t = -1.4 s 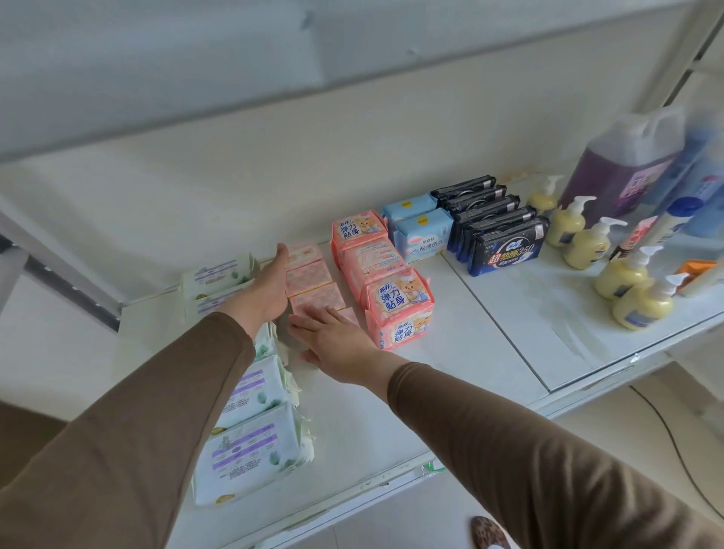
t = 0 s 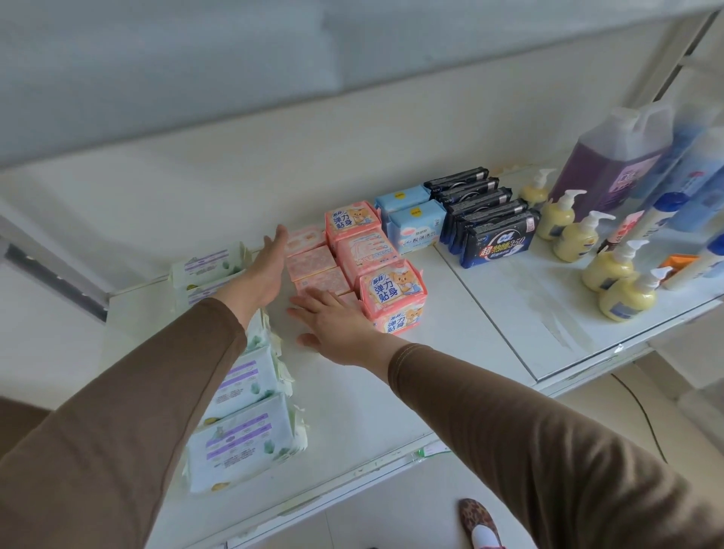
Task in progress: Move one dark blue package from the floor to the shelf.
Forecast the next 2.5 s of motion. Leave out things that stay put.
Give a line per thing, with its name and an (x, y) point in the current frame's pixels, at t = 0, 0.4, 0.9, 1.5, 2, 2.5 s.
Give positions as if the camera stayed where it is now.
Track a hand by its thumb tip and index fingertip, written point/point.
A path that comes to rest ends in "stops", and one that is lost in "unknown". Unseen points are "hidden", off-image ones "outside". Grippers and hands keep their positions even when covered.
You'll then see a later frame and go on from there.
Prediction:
white and green wipes pack: (208, 266) (208, 266) (208, 266) (216, 263) (232, 255) (237, 253)
white and green wipes pack: (204, 294) (204, 294) (204, 294) (218, 296) (238, 287) (247, 283)
white and green wipes pack: (256, 331) (256, 331) (256, 331) (248, 321) (266, 312) (273, 309)
white and green wipes pack: (243, 381) (243, 381) (267, 361) (274, 353) (291, 342) (297, 338)
white and green wipes pack: (240, 444) (240, 444) (230, 456) (243, 444) (270, 431) (282, 423)
small pale pink pack: (345, 303) (334, 320) stops
left hand: (286, 222)/(270, 232) (185, 253)/(188, 242) (180, 287)/(152, 277) (206, 288)/(191, 271) (226, 280)/(212, 265) (230, 271)/(207, 257)
right hand: (300, 330)/(289, 300) (202, 396)/(199, 348) (184, 496)/(169, 422) (194, 479)/(186, 412) (226, 459)/(214, 400) (243, 451)/(225, 395)

